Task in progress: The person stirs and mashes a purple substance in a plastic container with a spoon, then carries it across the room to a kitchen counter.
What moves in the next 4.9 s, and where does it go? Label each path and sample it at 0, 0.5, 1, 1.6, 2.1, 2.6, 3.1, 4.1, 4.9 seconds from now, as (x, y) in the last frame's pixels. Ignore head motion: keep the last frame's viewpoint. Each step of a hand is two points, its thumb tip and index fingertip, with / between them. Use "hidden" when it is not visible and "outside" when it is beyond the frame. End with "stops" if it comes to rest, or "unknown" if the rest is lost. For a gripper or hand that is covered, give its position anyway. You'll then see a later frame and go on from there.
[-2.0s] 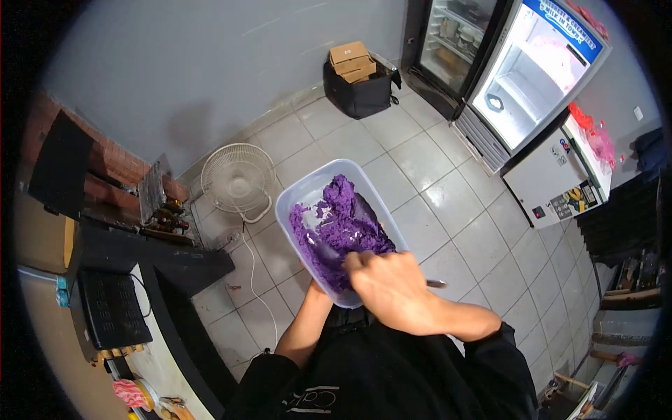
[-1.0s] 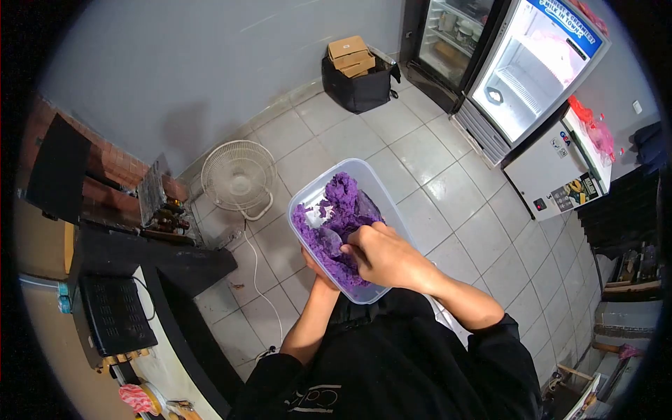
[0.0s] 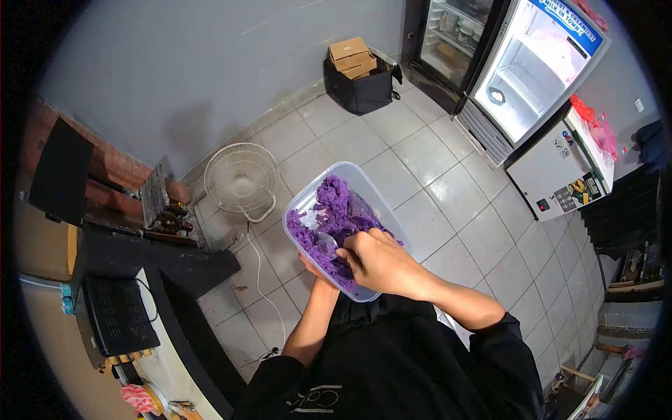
clear plastic container of purple mash: (345, 230) (345, 231) (353, 224) (337, 229) (334, 231) (328, 228) (338, 230) (347, 229) (348, 227)
metal spoon: (349, 255) (358, 232) (349, 246) (335, 232) (341, 257) (337, 261) (335, 245) (336, 241) (347, 251)
left hand: (307, 237)/(329, 222) (324, 235)/(350, 227) (318, 237)/(340, 225) (316, 238)/(341, 227) (307, 232)/(334, 219) (309, 235)/(336, 222) (306, 235)/(333, 219) (309, 235)/(337, 218) (305, 233)/(331, 213)
right hand: (345, 250)/(353, 255) (370, 253)/(362, 239) (346, 264)/(347, 249) (343, 244)/(343, 239) (347, 272)/(344, 260) (340, 273)/(341, 267) (338, 257)/(340, 252) (334, 257)/(338, 250) (354, 267)/(351, 255)

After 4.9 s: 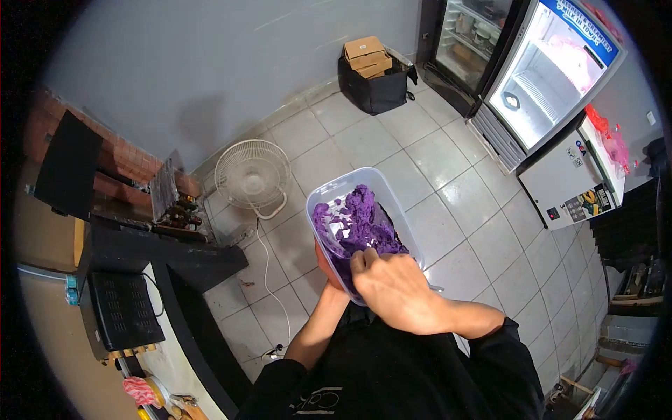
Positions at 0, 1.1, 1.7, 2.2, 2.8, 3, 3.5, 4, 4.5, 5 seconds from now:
clear plastic container of purple mash: (363, 234) (353, 242) (363, 239) (360, 244) (359, 240) (362, 240) (355, 240) (348, 240) (353, 240) (354, 244)
metal spoon: (364, 264) (358, 265) (356, 262) (363, 243) (368, 254) (358, 271) (363, 246) (405, 263) (415, 252) (406, 263)
left hand: (320, 239)/(347, 219) (309, 239)/(340, 215) (316, 240)/(343, 216) (329, 243)/(349, 223) (333, 247)/(345, 233) (320, 240)/(340, 221) unknown
right hand: (371, 280)/(368, 267) (365, 283)/(365, 278) (355, 274)/(356, 268) (371, 263)/(370, 253) (373, 275)/(372, 264) (357, 290)/(362, 285) (367, 264)/(371, 258) (418, 278)/(412, 266) (428, 261)/(426, 253) (407, 267)/(415, 264)

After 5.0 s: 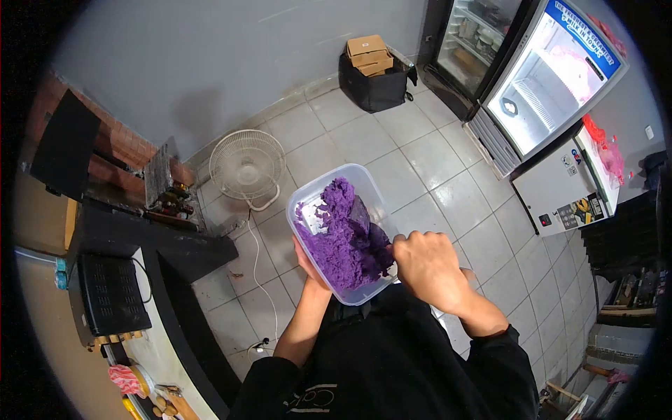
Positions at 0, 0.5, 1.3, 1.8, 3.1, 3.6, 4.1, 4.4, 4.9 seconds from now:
metal spoon: (399, 253) (382, 249) (386, 236) (372, 232) (369, 238) (352, 220) (354, 214) (360, 215) (369, 240)
left hand: (290, 237)/(321, 210) (291, 237)/(326, 208) (291, 236)/(337, 207) (293, 237)/(330, 210) unknown
right hand: (400, 257)/(408, 254) (395, 257)/(398, 257) (400, 250)/(394, 241) (380, 250)/(379, 238) (374, 252)/(375, 246) (367, 239)/(361, 225) (365, 228)/(364, 219) (374, 233)/(374, 223) (380, 256)/(373, 241)

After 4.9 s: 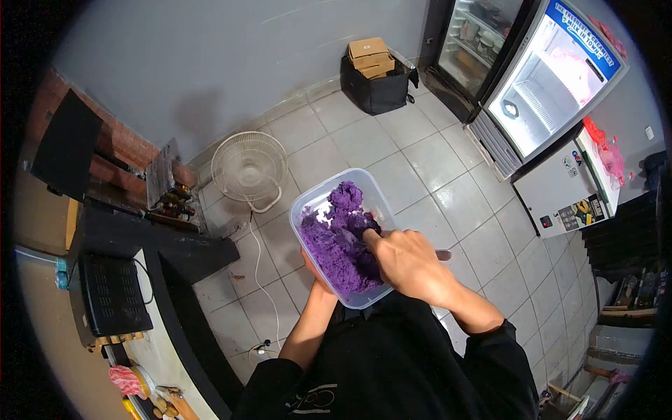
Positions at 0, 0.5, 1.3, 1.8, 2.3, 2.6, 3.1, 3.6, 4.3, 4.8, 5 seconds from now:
clear plastic container of purple mash: hidden (350, 243) (352, 237) (346, 238) (355, 239) (352, 236) (351, 238) (344, 242) (347, 238) (350, 235) (342, 232)
metal spoon: (375, 241) (377, 245) (353, 267) (369, 262) (349, 271) (352, 275) (359, 270) (366, 254) (380, 235) (355, 254) (373, 257)
right hand: (385, 258)/(379, 243) (387, 261)/(382, 248) (352, 278)/(353, 268) (376, 278)/(372, 266) (353, 278)/(353, 265) (357, 288)/(356, 277) (360, 283)/(360, 273) (372, 270)/(371, 259) (385, 252)/(384, 241) (352, 266)/(355, 259) (374, 275)/(377, 263)

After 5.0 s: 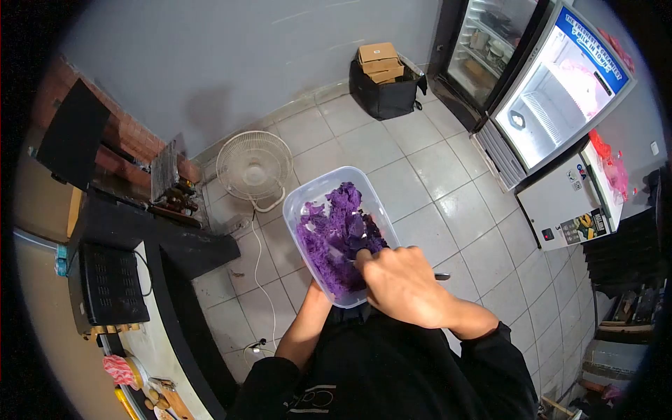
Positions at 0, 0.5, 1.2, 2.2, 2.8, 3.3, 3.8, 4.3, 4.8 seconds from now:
clear plastic container of purple mash: (342, 236) (351, 242) (359, 242) (362, 243) (361, 245) (357, 250) (361, 250) (358, 260) (361, 261)
metal spoon: (372, 264) (387, 242) (355, 256) (349, 251) (354, 242) (374, 253) (358, 255) (373, 268) (350, 291)
left hand: (318, 238)/(359, 217) (301, 241)/(342, 213) (314, 242)/(346, 222) (330, 245)/(357, 231) (323, 245)/(352, 228) (324, 244)/(361, 230) (320, 248)/(353, 230) (322, 255)/(363, 238) (319, 265)/(371, 245)
right hand: (372, 281)/(375, 269) (389, 254)/(390, 249) (353, 264)/(357, 260) (349, 265)/(351, 258) (354, 258)/(357, 251) (379, 266)/(381, 259) (356, 269)/(359, 263) (374, 282)/(375, 273) (351, 303)/(355, 297)

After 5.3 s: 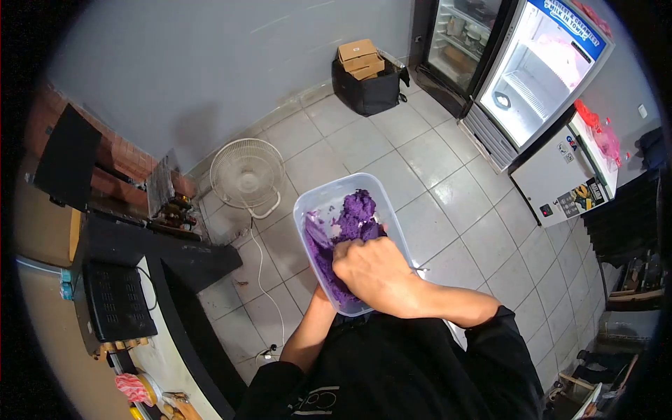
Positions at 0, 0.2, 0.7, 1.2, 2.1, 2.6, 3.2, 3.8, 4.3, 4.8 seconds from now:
clear plastic container of purple mash: hidden hidden hidden hidden hidden (342, 227) (338, 226) (336, 220) stops
metal spoon: (350, 257) (347, 267) (352, 262) (354, 226) (362, 226) (347, 255) (340, 258) (339, 253) (341, 238) (394, 216)
right hand: (351, 268)/(352, 258) (349, 277)/(351, 270) (367, 276)/(360, 265) (356, 241)/(356, 233) (366, 241)/(369, 235) (351, 267)/(350, 260) (340, 271)/(343, 269) (343, 266)/(344, 262) (344, 254)/(346, 248) (405, 231)/(407, 224)

